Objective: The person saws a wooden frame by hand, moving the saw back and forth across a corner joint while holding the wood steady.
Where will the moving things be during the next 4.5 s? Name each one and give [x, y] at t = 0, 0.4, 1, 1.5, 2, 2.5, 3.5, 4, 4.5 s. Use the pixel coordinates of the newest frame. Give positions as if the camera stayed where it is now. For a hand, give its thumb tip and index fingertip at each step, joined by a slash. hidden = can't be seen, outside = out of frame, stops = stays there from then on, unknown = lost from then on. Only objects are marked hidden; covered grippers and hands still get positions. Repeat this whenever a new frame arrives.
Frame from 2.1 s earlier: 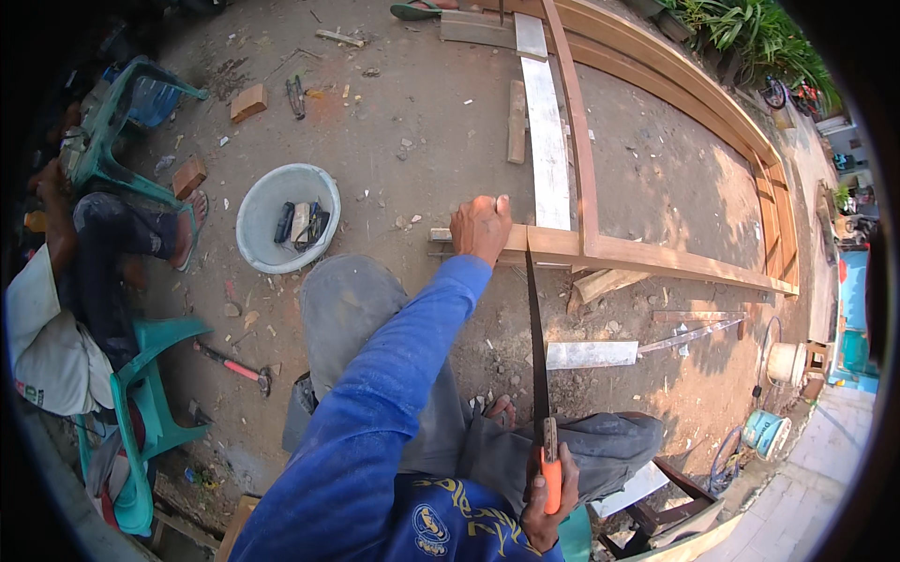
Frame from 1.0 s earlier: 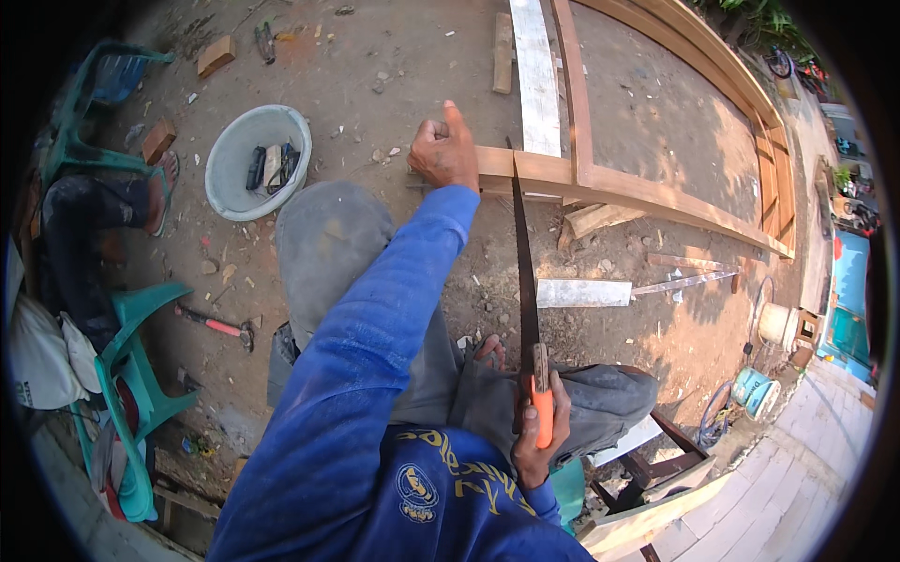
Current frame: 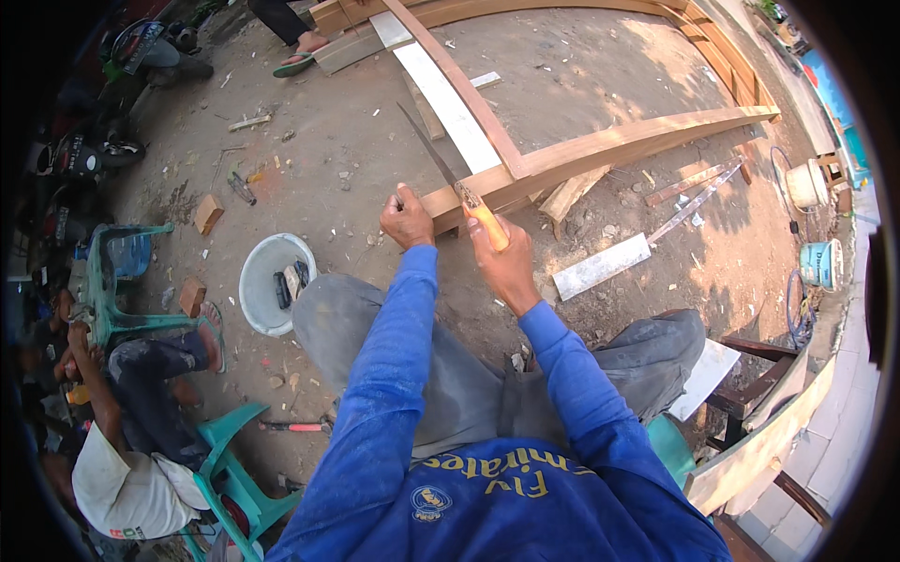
hand saw with orange handle: [450, 177] [513, 296] [498, 268] [461, 205] [519, 311] [509, 286] [496, 272] [439, 173] [441, 174]
left hand: [405, 185]/[413, 207] [390, 192]/[414, 208] [398, 188]/[409, 194] [391, 181]/[395, 183] [404, 185]/[399, 194] [407, 185]/[402, 195] [434, 225]/[416, 202] [438, 217]/[417, 196] [448, 219]/[426, 201]
right hand: [471, 224]/[481, 239] [545, 367]/[543, 359] [529, 317]/[526, 317] [482, 255]/[481, 255] [548, 382]/[549, 375] [542, 348]/[540, 345] [532, 336]/[531, 335] [464, 214]/[468, 220] [464, 210]/[469, 215]

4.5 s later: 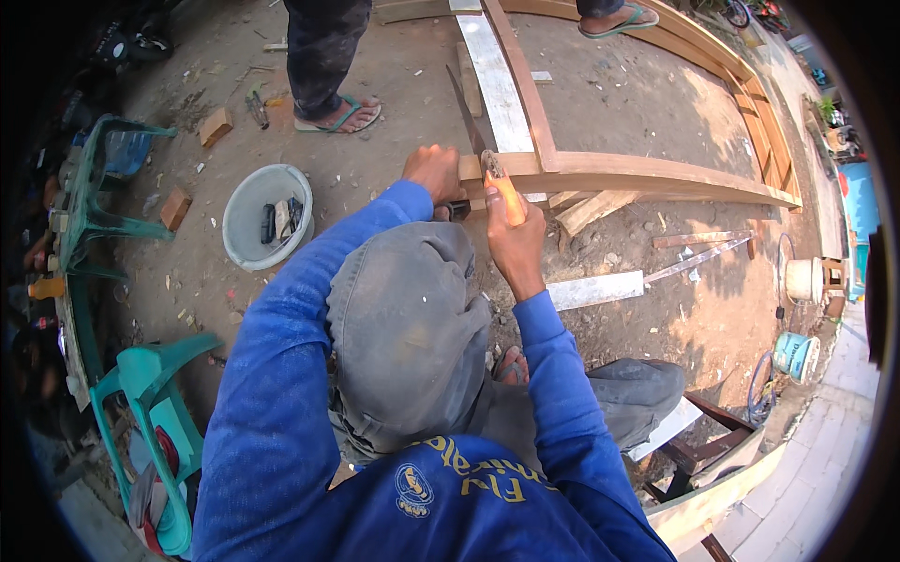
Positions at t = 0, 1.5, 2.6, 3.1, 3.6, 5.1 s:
hand saw with orange handle: [478, 143] [511, 281] [507, 285] [502, 258] [496, 229] [485, 154]
right hand: [491, 187]/[492, 194] [525, 360]/[523, 350] [519, 367]/[520, 353] [515, 339]/[515, 328] [511, 303]/[509, 300] [495, 227]/[497, 234]

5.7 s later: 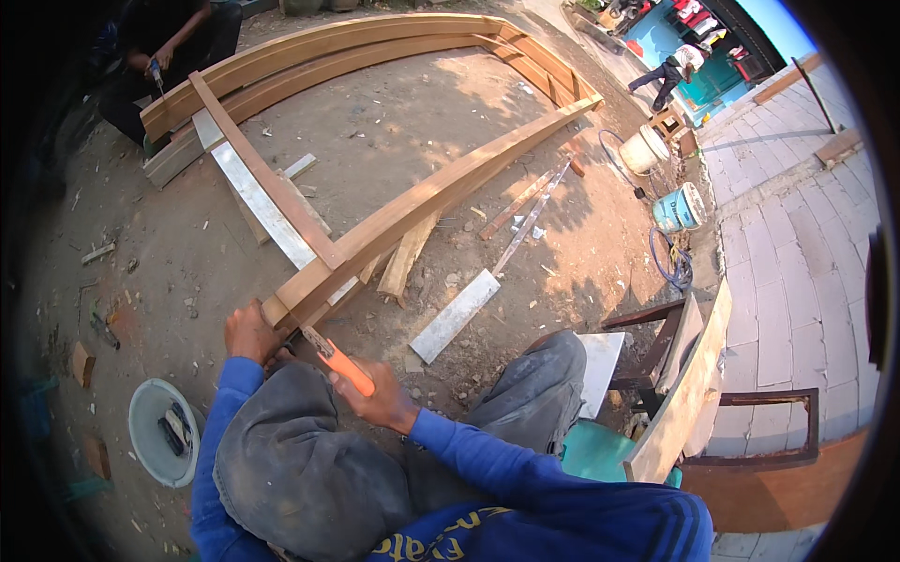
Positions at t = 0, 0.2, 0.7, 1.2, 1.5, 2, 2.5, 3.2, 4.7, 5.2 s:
hand saw with orange handle: [302, 327] [380, 408] [373, 395] [368, 391] [282, 294] [293, 298] [327, 341] [282, 283] [328, 332] [346, 346]
right hand: [342, 382]/[343, 377] [415, 453]/[405, 429] [417, 449]/[409, 427] [416, 449]/[409, 433] [321, 348]/[328, 352] [340, 363]/[346, 365] [375, 395]/[375, 391] [337, 345]/[340, 349] [378, 387]/[372, 373] [391, 397]/[386, 385]

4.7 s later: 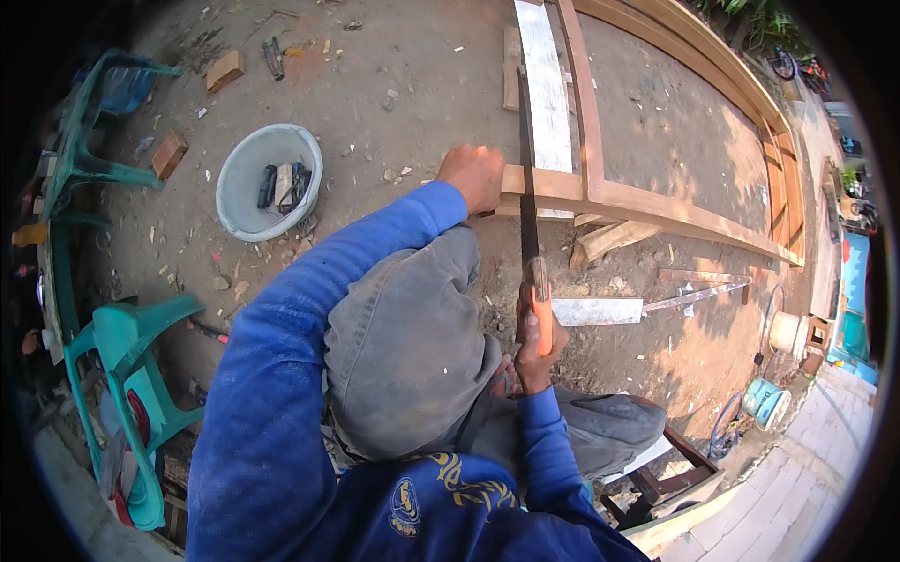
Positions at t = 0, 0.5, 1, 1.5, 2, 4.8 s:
hand saw with orange handle: [530, 236] [530, 259] [529, 295] [525, 320] [516, 305] hidden
left hand: [492, 197]/[487, 171] [488, 196]/[484, 172] [486, 194]/[481, 174] [480, 191]/[480, 179] [473, 191]/[461, 166] [474, 187]/[460, 157]
right hand: [531, 317]/[529, 299] [531, 334]/[528, 317] [528, 374]/[526, 351] [526, 405]/[527, 375] [508, 370]/[513, 355] [500, 226]/[503, 208]

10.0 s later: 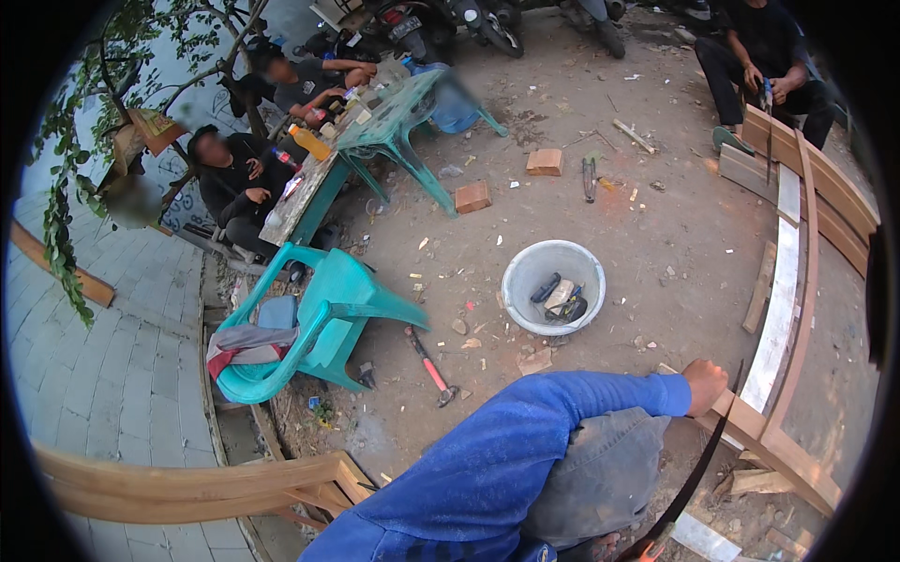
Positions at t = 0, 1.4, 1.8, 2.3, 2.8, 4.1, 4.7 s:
hand saw with orange handle: [689, 489] [734, 384] [698, 493] [680, 508] [670, 515] [736, 425] [734, 413]
left hand: [702, 397]/[707, 388] [697, 399]/[701, 388] [700, 409]/[708, 387] [694, 406]/[703, 382] [691, 392]/[697, 379] [688, 379]/[699, 350] [696, 398]/[708, 365]
right hand: [673, 520]/[692, 504] [715, 444]/[734, 429] [650, 551]/[686, 535] outside/[675, 547] outside/[662, 555] [698, 470]/[724, 452] [705, 453]/[726, 435]

